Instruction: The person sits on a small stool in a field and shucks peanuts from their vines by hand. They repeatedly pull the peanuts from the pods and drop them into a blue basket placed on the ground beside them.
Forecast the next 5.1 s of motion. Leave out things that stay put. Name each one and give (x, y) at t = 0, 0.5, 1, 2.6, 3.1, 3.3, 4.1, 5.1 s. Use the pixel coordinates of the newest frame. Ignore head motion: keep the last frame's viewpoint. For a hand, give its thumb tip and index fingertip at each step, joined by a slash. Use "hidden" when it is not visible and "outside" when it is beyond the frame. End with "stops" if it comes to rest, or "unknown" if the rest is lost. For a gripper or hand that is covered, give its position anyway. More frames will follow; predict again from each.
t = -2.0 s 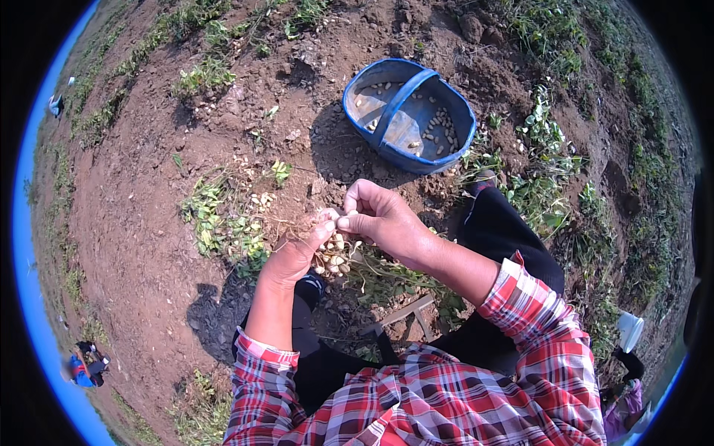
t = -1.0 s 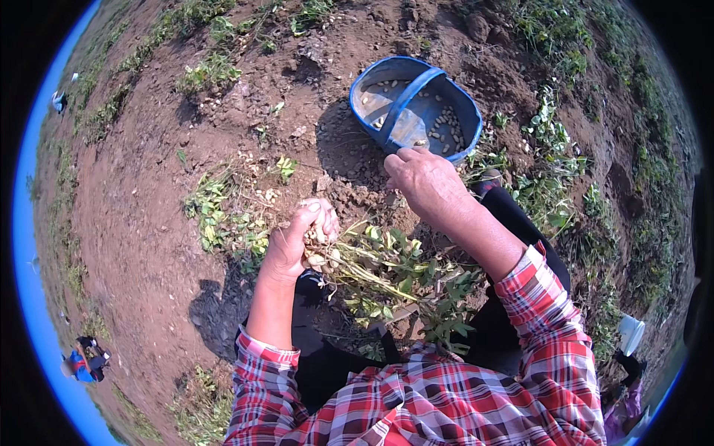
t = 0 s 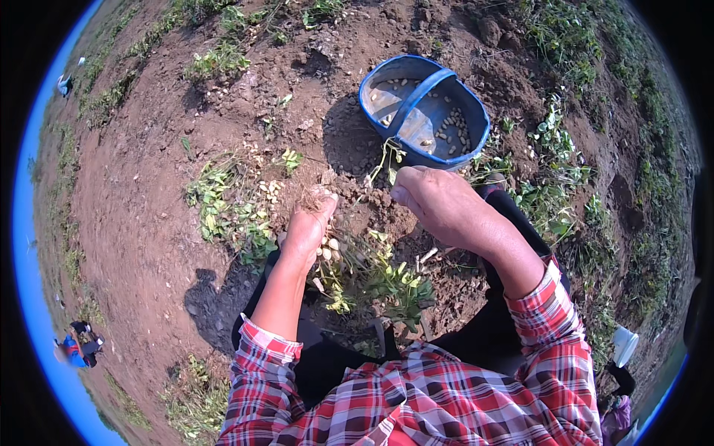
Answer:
peanut plant with sparse yellowish leaves: (357, 268) (356, 246) (364, 267) (377, 269) (376, 249) (372, 262) (366, 255) (380, 251)
left hand: (333, 196)/(333, 195) (311, 179)/(324, 191) (334, 192)/(346, 204) (355, 205)/(356, 201) (338, 191)/(345, 190) (341, 193)/(351, 191) (356, 218)/(355, 194) (346, 218)/(347, 196)
right hand: (399, 195)/(409, 186) (371, 242)/(372, 230) (358, 229)/(367, 216) (369, 201)/(367, 206) (393, 187)/(393, 171) (361, 234)/(359, 217) (372, 225)/(375, 216) (428, 170)/(424, 157)

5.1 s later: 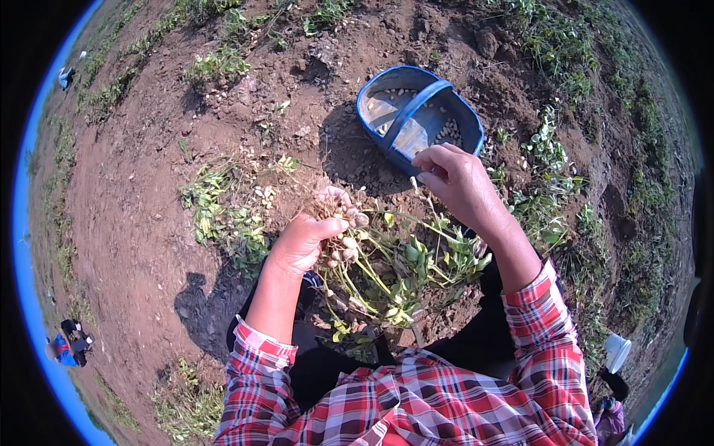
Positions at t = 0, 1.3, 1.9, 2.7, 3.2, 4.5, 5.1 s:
peanut plant with sparse yellowish leaves: (377, 256) (360, 260) (364, 270) (368, 257) (367, 260) (349, 238) (355, 258)
left hand: (345, 224)/(346, 202) (335, 212)/(338, 199) (347, 222)/(348, 201) (345, 231)/(344, 200) (346, 227)/(348, 199) (319, 204)/(319, 190) (341, 213)/(341, 194)
right hand: (425, 178)/(422, 166) (380, 235)/(374, 215) (363, 234)/(367, 221) (369, 204)/(366, 199) (362, 203)/(365, 208) (384, 228)/(385, 218) (357, 240)/(357, 219)

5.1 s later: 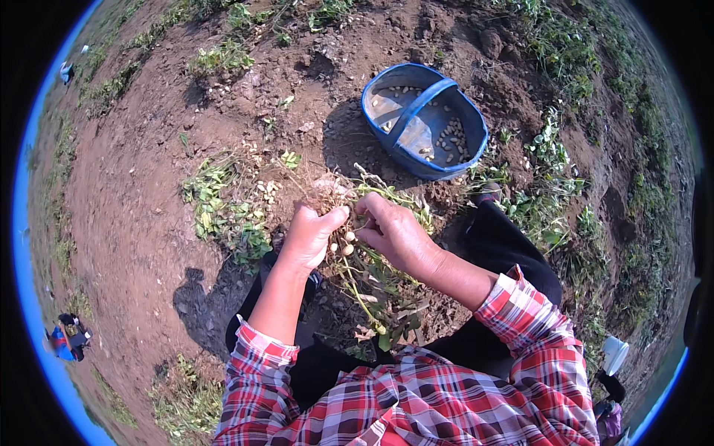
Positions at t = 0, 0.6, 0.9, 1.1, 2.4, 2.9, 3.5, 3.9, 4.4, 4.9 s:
peanut plant with sparse yellowish leaves: (359, 254) (357, 255) (357, 255) (356, 256) (332, 236) (345, 232) (343, 232) (342, 240) (340, 235) (346, 235)
left hand: (346, 209)/(346, 190) (344, 213)/(340, 186) (344, 216)/(341, 188) (343, 217)/(340, 190) (318, 196)/(306, 183) (329, 187)/(323, 176) (328, 186)/(323, 188) (319, 182)/(313, 184) (324, 190)/(317, 188) (325, 184)/(319, 183)
right hand: (361, 237)/(362, 215) (360, 233)/(363, 216) (359, 241)/(361, 222) (358, 239)/(358, 219) (377, 265)/(382, 261) (361, 235)/(367, 219) (352, 272)/(353, 264) (351, 249)/(355, 233) (345, 257)/(354, 250) (362, 248)/(375, 245)

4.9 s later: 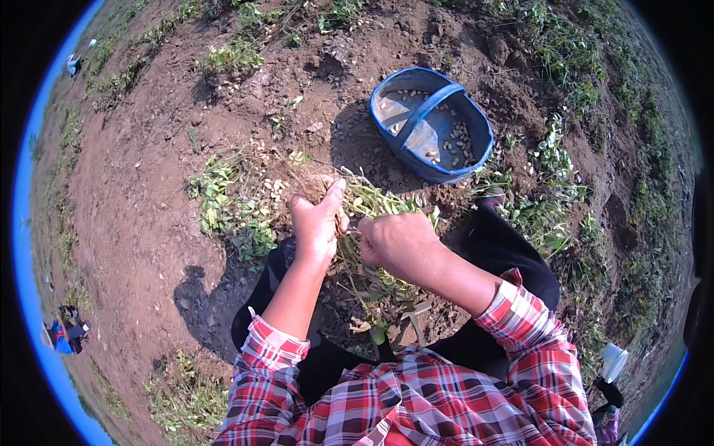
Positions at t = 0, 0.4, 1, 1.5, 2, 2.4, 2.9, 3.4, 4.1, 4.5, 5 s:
peanut plant with sparse yellowish leaves: (355, 232) (354, 214) (376, 249) (382, 256) (371, 255) (378, 236) (365, 230) (367, 244) (327, 219) (263, 195) (218, 217)
left hand: (335, 181)/(330, 180) (305, 168)/(313, 173) (339, 187)/(352, 186) (350, 195)/(353, 185) (347, 183)/(338, 177) (383, 217)/(363, 170) (340, 182)/(337, 173) (377, 231)/(356, 181) (321, 196)/(308, 169) (255, 214)/(229, 184) (207, 226)/(177, 203)
right hand: (370, 245)/(383, 243) (444, 174)/(452, 158) (377, 215)/(373, 200) (363, 215)/(367, 199) (362, 209)/(362, 205) (371, 185)/(374, 192) (381, 176)/(381, 178) (364, 222)/(372, 211) (469, 128)/(470, 116) (454, 144)/(453, 141) (452, 135)/(454, 131)

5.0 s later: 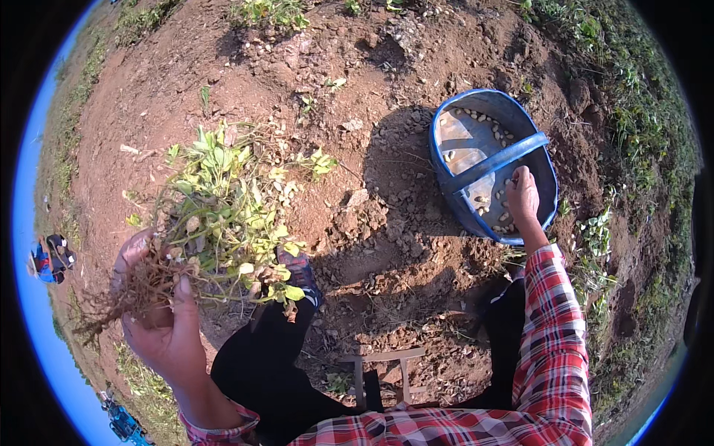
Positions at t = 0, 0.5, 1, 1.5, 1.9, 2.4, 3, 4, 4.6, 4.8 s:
peanut plant with sparse yellowish leaves: (201, 245) (113, 329) (150, 347) (150, 347) hidden hidden hidden hidden hidden hidden
leafy green peanut plant with many pods: (255, 223) (255, 223) (255, 223) (264, 221) (284, 254) (372, 388) (362, 369) (358, 423) (351, 395) (347, 408)
left hand: (178, 284)/(137, 250) (141, 345)/(133, 327) (268, 240)/(267, 231) (274, 205)/(268, 189) (264, 217)/(262, 193) (372, 376)/(380, 314) (353, 353)/(366, 292) (329, 410)/(369, 371) (329, 379)/(364, 322) (333, 393)/(362, 337)
right hand: (511, 184)/(515, 180) (447, 346)/(436, 318) (400, 350)/(395, 332) (417, 352)/(419, 339) (408, 344)/(409, 330) (386, 341)/(407, 315) (430, 322)/(435, 312) (542, 356)/(524, 372) (400, 399)/(402, 392) (420, 398)/(415, 411)

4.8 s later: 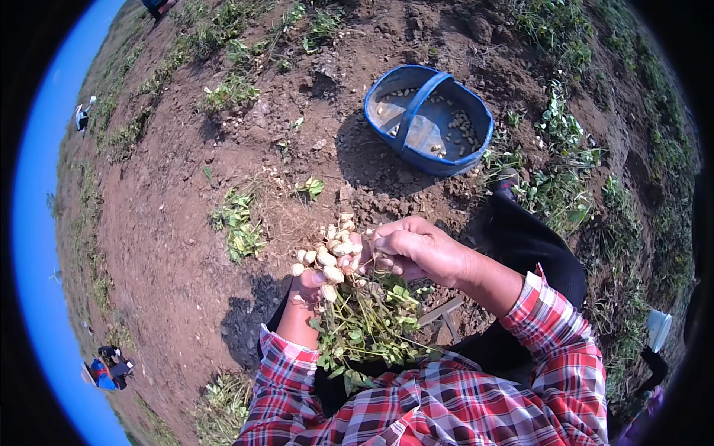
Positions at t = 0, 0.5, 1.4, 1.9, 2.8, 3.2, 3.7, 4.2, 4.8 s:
leafy green peanut plant with many pods: (354, 299) (328, 299) (344, 310) (344, 296) (353, 302) stops
left hand: (330, 274)/(350, 246) (307, 279)/(318, 272) (316, 297)/(333, 282) (317, 272)/(345, 247) (344, 281)/(359, 239) (341, 285)/(360, 241) (344, 288)/(367, 241) (338, 286)/(358, 240) (349, 285)/(370, 247)
right hand: (384, 246)/(390, 264) (435, 263)/(443, 274) (396, 256)/(408, 252) (460, 121)/(462, 97) (359, 259)/(365, 241) (428, 134)/(435, 108) (368, 258)/(369, 227) (361, 258)/(360, 225) (362, 263)/(369, 247)

